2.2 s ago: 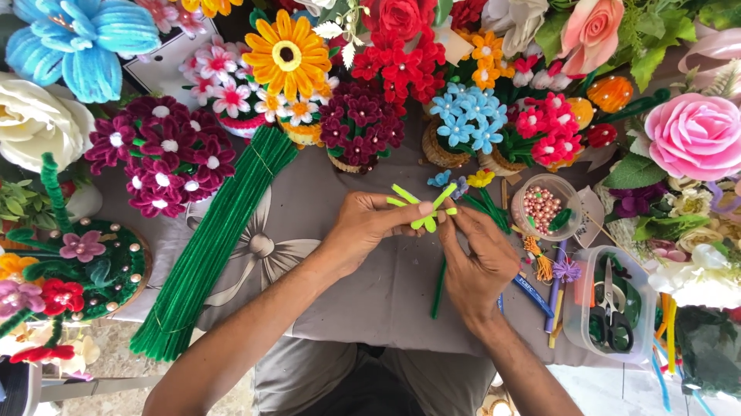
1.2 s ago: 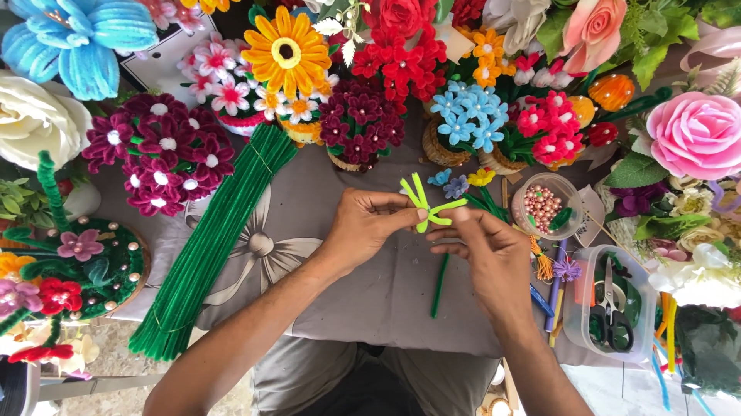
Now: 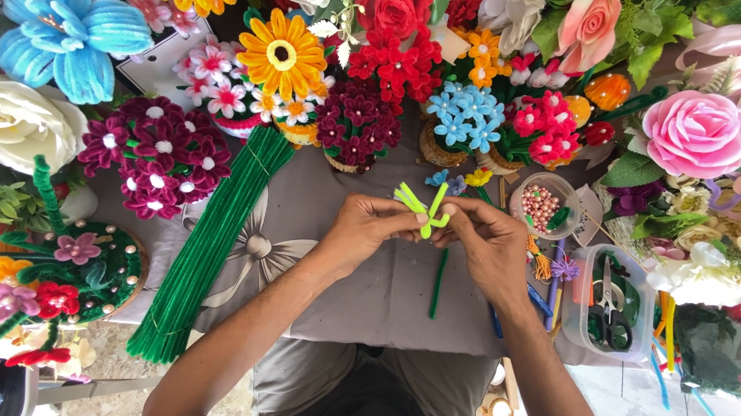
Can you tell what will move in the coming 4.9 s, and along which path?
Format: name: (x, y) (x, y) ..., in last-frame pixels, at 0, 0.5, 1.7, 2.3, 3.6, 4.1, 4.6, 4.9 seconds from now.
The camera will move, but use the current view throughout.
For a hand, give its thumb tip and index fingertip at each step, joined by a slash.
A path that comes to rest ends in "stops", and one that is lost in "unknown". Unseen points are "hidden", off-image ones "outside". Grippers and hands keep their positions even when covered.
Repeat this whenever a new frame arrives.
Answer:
right hand: (446, 208)/(439, 200) (448, 221)/(451, 212) (434, 217)/(433, 221) (428, 234)/(427, 232) (429, 225)/(430, 209) (429, 228)/(427, 228) (431, 227)/(426, 240) (442, 230)/(436, 211)

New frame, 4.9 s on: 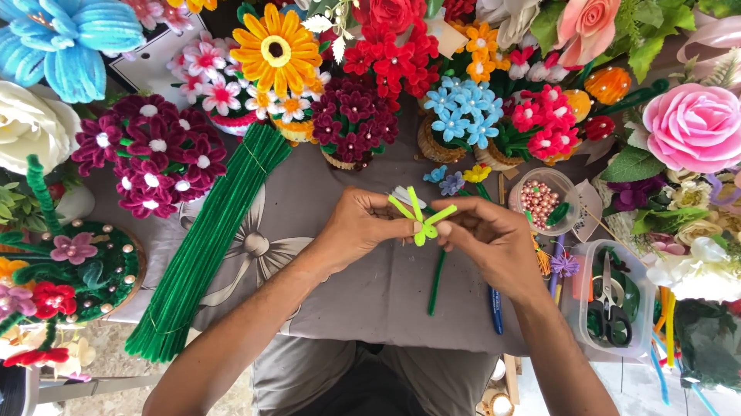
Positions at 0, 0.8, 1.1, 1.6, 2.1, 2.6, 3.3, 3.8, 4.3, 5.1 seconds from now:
left hand: (421, 230)/(420, 219) (426, 220)/(423, 204) (425, 206)/(425, 201) (425, 211)/(422, 205) (419, 214)/(421, 207) (415, 220)/(418, 210) (413, 215)/(416, 212) (413, 219)/(415, 218) (414, 221)/(423, 218) (414, 225)/(424, 216)
right hand: (439, 227)/(433, 208) (439, 208)/(445, 201) (434, 214)/(441, 205) (429, 210)/(426, 206) (429, 216)/(428, 211) (426, 221)/(426, 219) (423, 223)/(424, 217) (423, 225)/(420, 225) (428, 227)/(419, 222) (426, 227)/(424, 229)

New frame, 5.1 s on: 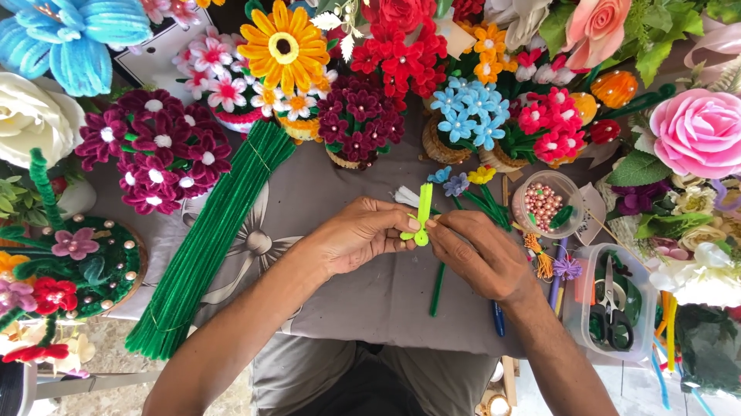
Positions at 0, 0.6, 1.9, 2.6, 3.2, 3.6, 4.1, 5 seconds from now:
left hand: (419, 225)/(429, 216) (419, 228)/(426, 222) (422, 231)/(428, 220) (420, 231)/(422, 221) (419, 224)/(423, 225) (419, 231)/(418, 223) (411, 232)/(412, 218) (417, 238)/(418, 224)

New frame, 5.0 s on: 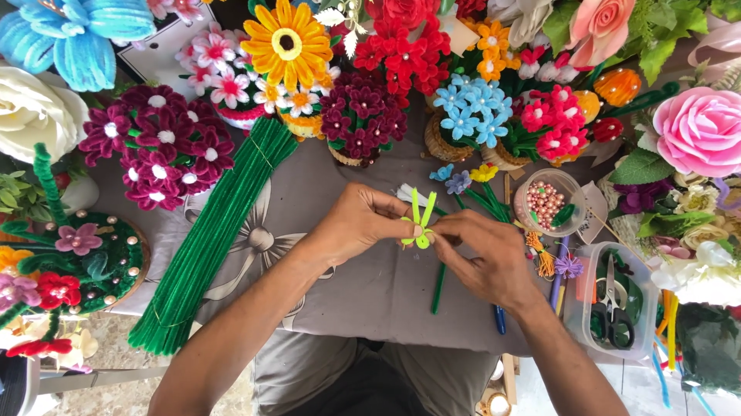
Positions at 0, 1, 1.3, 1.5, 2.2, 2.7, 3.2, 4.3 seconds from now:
lime green pipe cleaner flower: (420, 229) (435, 208) (431, 210) (429, 211) (422, 209) (422, 210) (421, 213) (421, 223)
left hand: (419, 236)/(420, 222) (430, 226)/(430, 205) (430, 218)/(429, 202) (427, 216)/(427, 203) (423, 206)/(421, 200) (427, 212)/(425, 203) (420, 214)/(425, 205) (419, 223)/(424, 217)
right hand: (430, 235)/(425, 235) (455, 204)/(453, 200) (445, 207)/(446, 206) (441, 207)/(445, 208) (434, 208)/(431, 200) (437, 204)/(430, 202) (433, 214)/(432, 212) (429, 225)/(426, 225)

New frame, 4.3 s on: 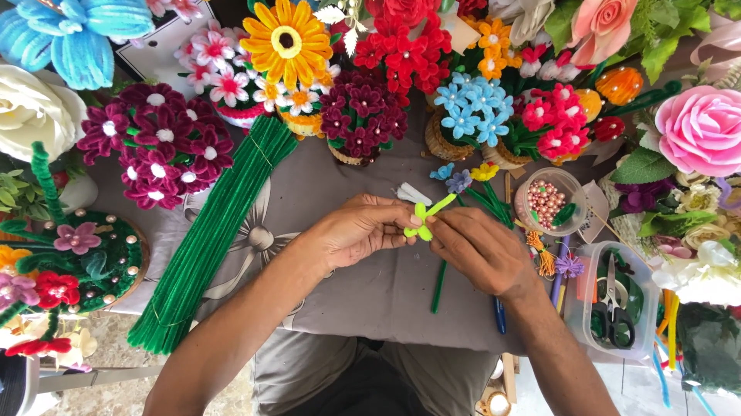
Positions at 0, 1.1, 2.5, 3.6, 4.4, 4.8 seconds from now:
left hand: (419, 223)/(425, 216) (424, 232)/(423, 213) (423, 231)/(426, 213) (433, 206)/(432, 200) (425, 212)/(426, 202) (422, 216)/(423, 205)
right hand: (429, 224)/(427, 224) (435, 224)/(443, 235) (444, 221)/(441, 203) (440, 207)/(441, 195) (441, 211)/(432, 197) (440, 215)/(433, 211)

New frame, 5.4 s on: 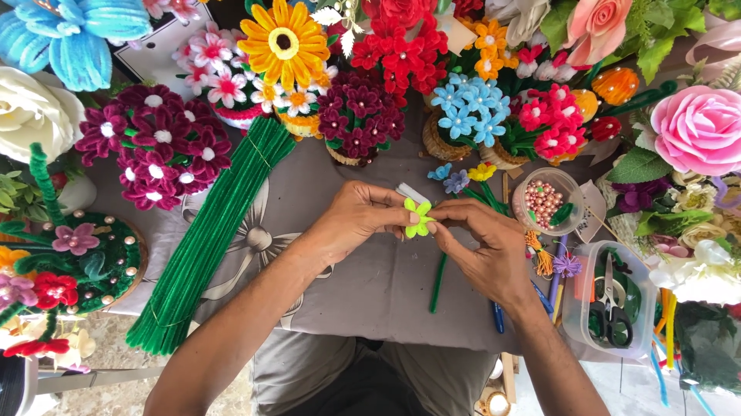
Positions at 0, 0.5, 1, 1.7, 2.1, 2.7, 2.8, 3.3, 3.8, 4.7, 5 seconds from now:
left hand: (417, 222)/(418, 210) (418, 226)/(420, 213) (417, 225)/(419, 215) (416, 224)/(418, 216) (414, 222)/(417, 222) (417, 231)/(421, 223) (417, 230)/(417, 218) (419, 239)/(424, 224) (417, 231)/(421, 222) (420, 232)/(421, 214) (427, 224)/(426, 203)
right hand: (433, 223)/(429, 212) (431, 219)/(428, 221) (431, 226)/(430, 217) (434, 228)/(432, 214) (429, 228)/(425, 223) (439, 218)/(427, 213) (429, 228)/(427, 227) (435, 233)/(434, 246) (431, 234)/(426, 227) (446, 222)/(438, 209) (443, 209)/(441, 204)

